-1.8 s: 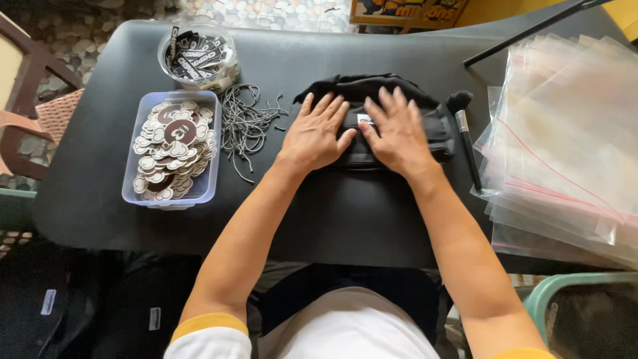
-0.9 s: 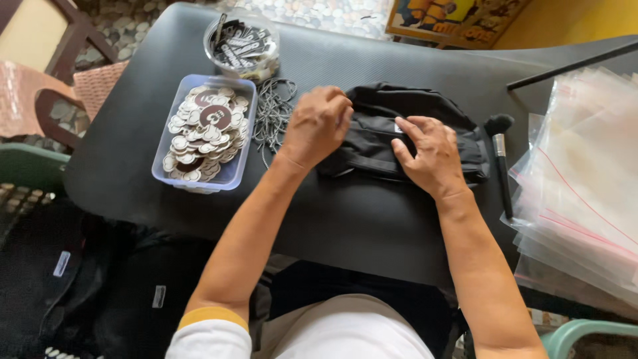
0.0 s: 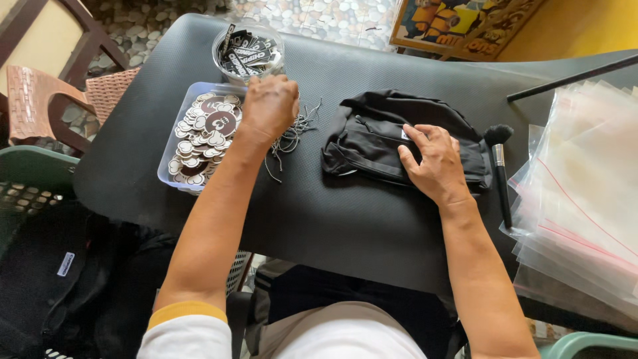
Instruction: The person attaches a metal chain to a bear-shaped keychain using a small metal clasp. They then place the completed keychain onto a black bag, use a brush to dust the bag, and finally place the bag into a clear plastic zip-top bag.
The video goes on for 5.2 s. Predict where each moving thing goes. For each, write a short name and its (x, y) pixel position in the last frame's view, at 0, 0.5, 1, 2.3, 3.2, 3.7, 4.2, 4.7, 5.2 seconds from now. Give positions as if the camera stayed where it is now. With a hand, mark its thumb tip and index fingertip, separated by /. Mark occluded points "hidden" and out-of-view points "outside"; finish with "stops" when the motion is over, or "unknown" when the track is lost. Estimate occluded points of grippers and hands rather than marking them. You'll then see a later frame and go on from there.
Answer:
thin black-and-white cord: (292, 105) (370, 119) (369, 130) (348, 134) (341, 136) stops
left hand: (297, 104)/(292, 105) (367, 119)/(361, 114) (345, 145)/(333, 139) (344, 150)/(339, 142) (338, 134)/(343, 135) (333, 133)/(336, 129) stops
right hand: (400, 149)/(405, 129) (379, 115)/(387, 90) (377, 125)/(363, 124) (353, 130)/(349, 128) (339, 148)/(342, 137) (353, 138)/(346, 126) (357, 141)/(353, 136) (352, 145)/(347, 138) (350, 145)/(347, 141)

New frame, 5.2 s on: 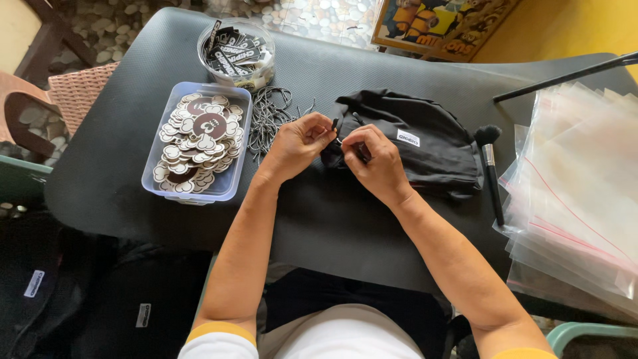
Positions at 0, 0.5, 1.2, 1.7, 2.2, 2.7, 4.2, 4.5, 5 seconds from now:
left hand: (334, 133)/(334, 128) (335, 135)/(335, 130) (334, 135)/(335, 130) (334, 136)/(335, 131) (334, 136)/(335, 131) (333, 137)/(335, 131) (333, 140)/(337, 135) (336, 141)/(339, 137) (334, 151)/(339, 150)

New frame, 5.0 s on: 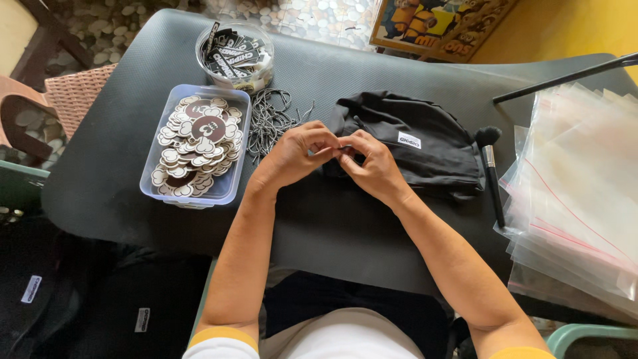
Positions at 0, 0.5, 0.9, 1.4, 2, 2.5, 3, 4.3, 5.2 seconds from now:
thin black-and-white cord: (338, 150) (338, 146) (338, 148) (339, 150) (339, 151) (341, 150) (337, 163) (340, 159) (348, 171)
left hand: (333, 153)/(339, 152) (334, 148)/(338, 144) (330, 143)/(337, 139) (332, 144)/(336, 140) (333, 145)/(337, 142) (333, 149)/(343, 146) (328, 167)/(334, 166) (333, 164)/(332, 162) (344, 163)/(337, 155)
right hand: (338, 156)/(332, 146) (339, 154)/(339, 145) (341, 154)/(341, 143) (342, 158)/(345, 150) (339, 162)/(340, 153) (340, 162)/(341, 148) (336, 162)/(333, 145) (342, 157)/(338, 149) (347, 149)/(343, 141)

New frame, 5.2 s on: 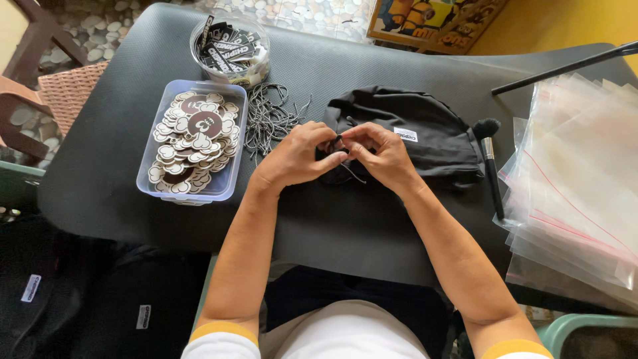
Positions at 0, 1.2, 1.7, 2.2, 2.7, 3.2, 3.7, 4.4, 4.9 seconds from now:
thin black-and-white cord: (347, 166) (345, 152) (348, 151) (348, 151) (348, 146) (342, 151) stops
brown and white bear-shaped tag: (204, 125) (204, 125) (204, 125) (204, 125) (204, 125) (204, 125) (204, 125) (193, 113) (348, 110)
left hand: (343, 157)/(335, 150) (340, 145)/(339, 143) (342, 147)/(340, 142) (346, 150)/(340, 144) (349, 151)/(341, 144) (304, 132)/(297, 117) (213, 135)/(191, 121) (203, 123)/(178, 103) (338, 114)/(333, 109)
right hand: (345, 143)/(341, 136) (355, 153)/(344, 145) (352, 145)/(351, 139) (350, 141)/(351, 137) stops

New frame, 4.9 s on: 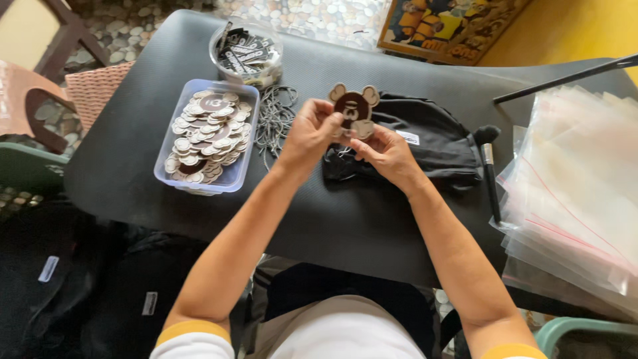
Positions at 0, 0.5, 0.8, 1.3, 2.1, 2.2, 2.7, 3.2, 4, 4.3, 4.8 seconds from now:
brown and white bear-shaped tag: (352, 109) (348, 106) (355, 113) (357, 115) (353, 114) (355, 114) (356, 115) (350, 114) (347, 121) stops
left hand: (343, 113)/(338, 109) (338, 109)/(333, 115) (346, 117)/(334, 106) (349, 120)/(347, 114) (346, 126)/(350, 117) (346, 131)/(353, 118) (349, 132)/(358, 115) (350, 123)/(353, 114) (346, 128)/(351, 124) (347, 132)/(351, 126) (345, 140)/(351, 129)
right hand: (350, 141)/(350, 135) (352, 138)/(355, 135) (345, 138)/(350, 132) (351, 140)/(357, 134) (350, 138)/(355, 134) (351, 139)/(355, 133) (354, 136)/(358, 132) (352, 136)/(354, 131) (351, 134)/(368, 134) stops

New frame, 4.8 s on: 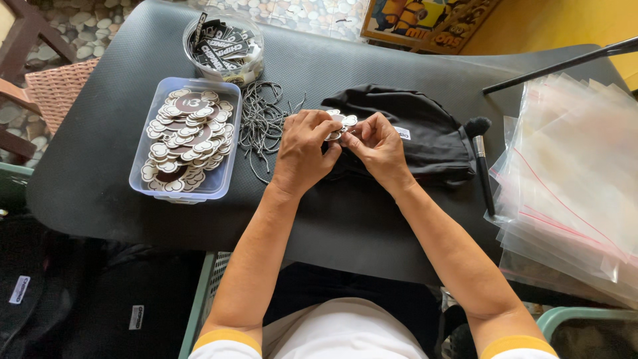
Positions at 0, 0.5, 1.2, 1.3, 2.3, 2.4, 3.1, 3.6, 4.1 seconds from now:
left hand: (335, 141)/(340, 129) (334, 137)/(339, 128) (334, 139)/(340, 129) (334, 139)/(340, 129) (333, 141)/(341, 130) (334, 140)/(340, 131) (342, 138)/(341, 135) (339, 135)/(338, 138) (334, 127)/(334, 130)
right hand: (343, 133)/(362, 136) (340, 135)/(362, 139) (343, 135)/(364, 140) (343, 135)/(364, 140) (342, 135)/(367, 139) (345, 134)/(369, 139) (340, 140)/(362, 143) (337, 144)/(346, 131) (343, 147)/(345, 142)

